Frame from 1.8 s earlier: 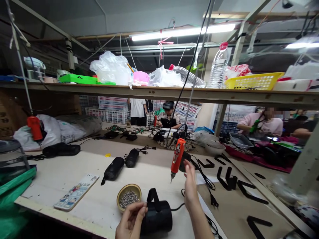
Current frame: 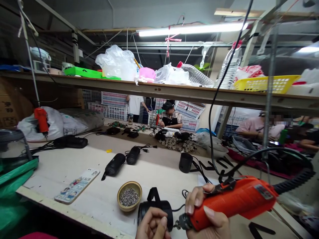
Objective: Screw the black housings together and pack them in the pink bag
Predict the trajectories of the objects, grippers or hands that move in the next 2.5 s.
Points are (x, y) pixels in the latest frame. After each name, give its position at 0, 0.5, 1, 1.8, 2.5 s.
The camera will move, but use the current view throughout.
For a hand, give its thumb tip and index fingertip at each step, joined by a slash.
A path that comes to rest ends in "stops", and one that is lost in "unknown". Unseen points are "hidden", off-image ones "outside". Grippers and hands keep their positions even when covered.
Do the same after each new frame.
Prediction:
black cylindrical housing with bracket and cord: (156, 214) (156, 214) (158, 215) (162, 216) (162, 218)
orange electric screwdriver: (232, 201) (228, 199) (248, 206) (227, 195) (204, 180)
small metal screw: hidden hidden (178, 236) (176, 228) hidden
right hand: (206, 203)/(206, 190) (211, 203)/(206, 188) (220, 210)/(216, 193) (204, 195)/(205, 185) (183, 182)/(186, 174)

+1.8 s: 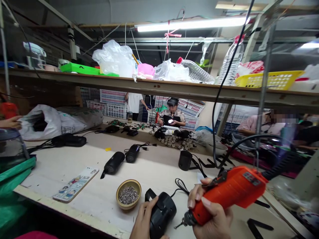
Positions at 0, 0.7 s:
orange electric screwdriver: (228, 193) (205, 178)
right hand: (205, 193)/(206, 183) (183, 180)/(187, 172)

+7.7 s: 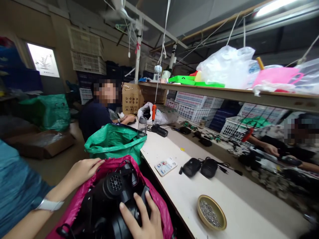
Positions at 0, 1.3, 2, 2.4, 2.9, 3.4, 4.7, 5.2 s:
black cylindrical housing with bracket and cord: (130, 216) outside (124, 211) (128, 207) stops
right hand: (114, 235)/(119, 202) (148, 229)/(147, 221) (127, 204)/(126, 189) (126, 197)/(127, 179) (104, 181)/(99, 178) (119, 176)/(115, 169) (71, 191)/(80, 179) (75, 181)/(87, 171)

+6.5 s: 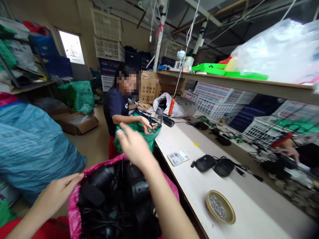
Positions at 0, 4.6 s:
right hand: (119, 137)/(119, 129) outside

